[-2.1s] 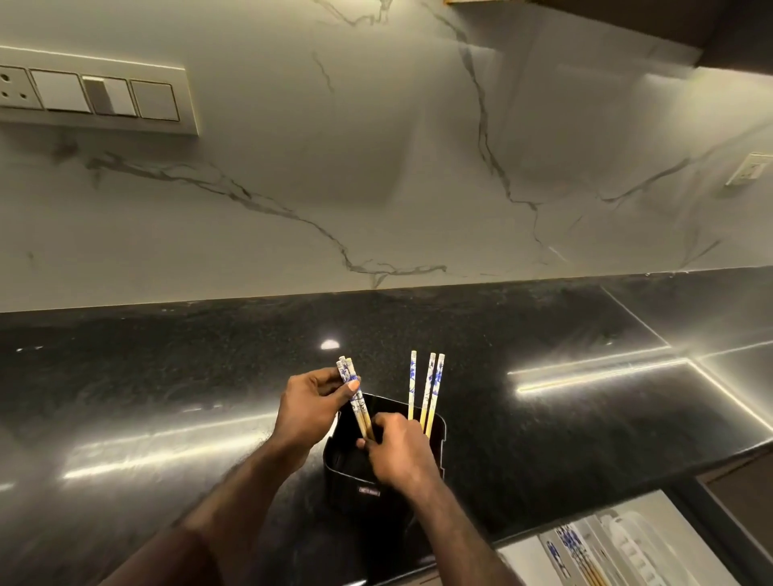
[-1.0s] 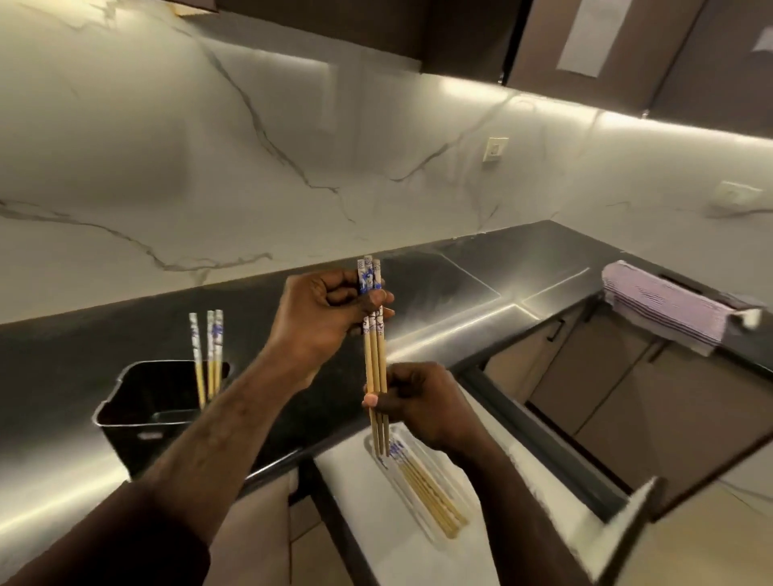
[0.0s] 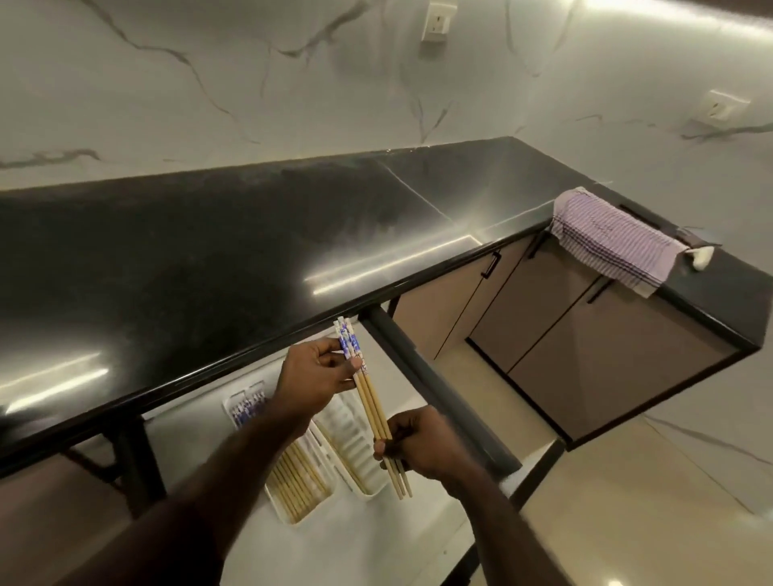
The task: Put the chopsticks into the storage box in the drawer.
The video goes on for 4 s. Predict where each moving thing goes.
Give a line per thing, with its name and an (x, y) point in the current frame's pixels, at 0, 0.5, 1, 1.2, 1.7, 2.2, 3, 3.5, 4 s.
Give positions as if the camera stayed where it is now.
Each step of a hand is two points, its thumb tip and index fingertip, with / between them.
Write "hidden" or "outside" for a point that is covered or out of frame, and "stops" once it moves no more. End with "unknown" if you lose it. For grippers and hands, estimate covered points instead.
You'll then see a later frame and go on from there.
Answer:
bunch of wooden chopsticks with blue-and-white tops: (372, 407) (351, 426) (343, 441) (344, 448) stops
left hand: (359, 364)/(356, 351) (337, 397)/(319, 375) (338, 420)/(324, 395) (336, 424)/(324, 398) (339, 423)/(325, 396) (352, 403)/(347, 371) outside outside outside
right hand: (372, 445)/(375, 442) (351, 453)/(362, 444) (355, 449)/(356, 447) (358, 443)/(357, 441) (353, 440)/(350, 434) (359, 405)/(362, 388) outside outside outside

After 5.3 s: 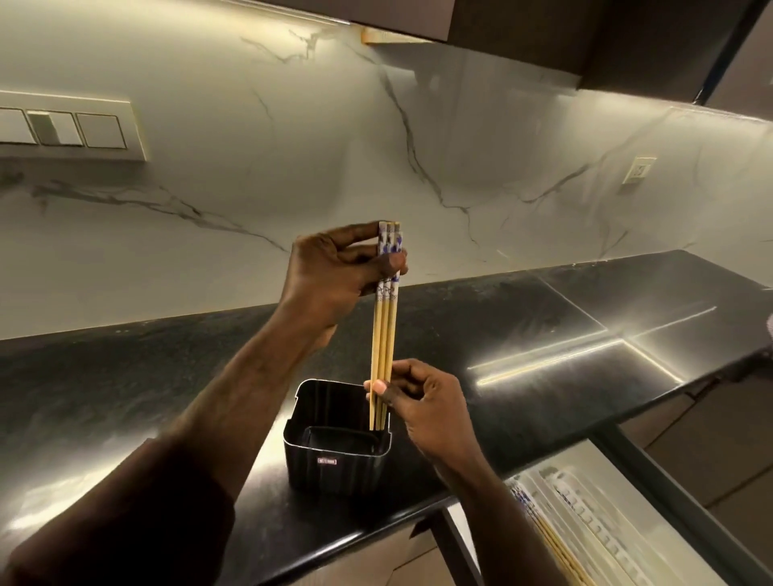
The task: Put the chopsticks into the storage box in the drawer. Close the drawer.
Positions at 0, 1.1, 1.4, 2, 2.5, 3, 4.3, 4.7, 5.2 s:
bunch of wooden chopsticks with blue-and-white tops: (384, 326) (729, 518) (680, 540) (621, 548) (618, 553) (617, 557) (683, 566) hidden hidden
kitchen drawer with white interior and black handle: (592, 538) (592, 538) (592, 538) (592, 538) (592, 538) (592, 538) (592, 538) (592, 538) (601, 577)
left hand: (402, 264)/(397, 228) (762, 505)/(727, 462) (690, 521)/(649, 484) (624, 531)/(594, 500) (615, 534)/(595, 501) (615, 535)/(593, 502) (667, 539)/(645, 497) outside outside
right hand: (375, 387)/(375, 372) (772, 585)/(757, 580) outside (646, 564)/(649, 557) (641, 565)/(640, 561) (624, 567)/(619, 551) (678, 551)/(671, 536) outside outside

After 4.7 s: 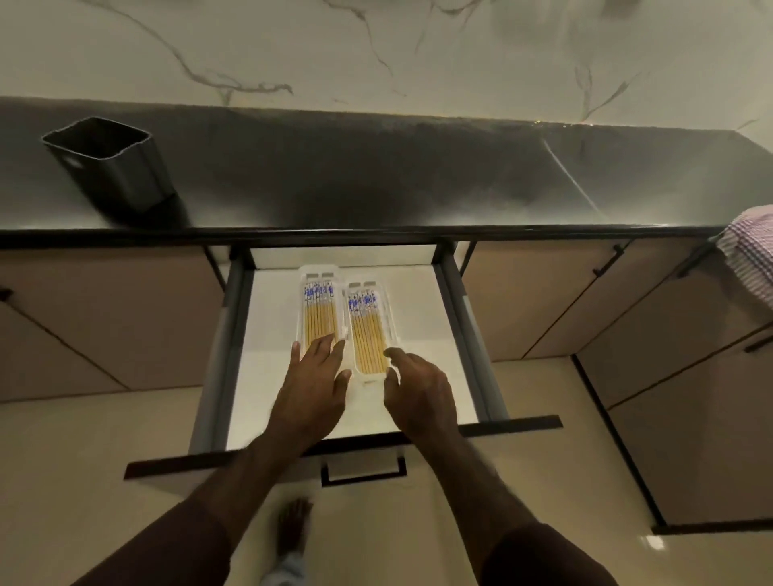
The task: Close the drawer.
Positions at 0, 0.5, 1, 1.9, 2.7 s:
kitchen drawer with white interior and black handle: (347, 353) (352, 348) (355, 354) (349, 289) (353, 295)
left hand: (346, 363)/(341, 330) (289, 477)/(270, 432) (282, 474)/(263, 419) (293, 309)/(273, 274) (288, 260)/(271, 221)
right hand: (381, 369)/(384, 350) (350, 488)/(350, 477) (361, 508)/(358, 484) (353, 340)/(352, 331) (350, 287)/(348, 275)

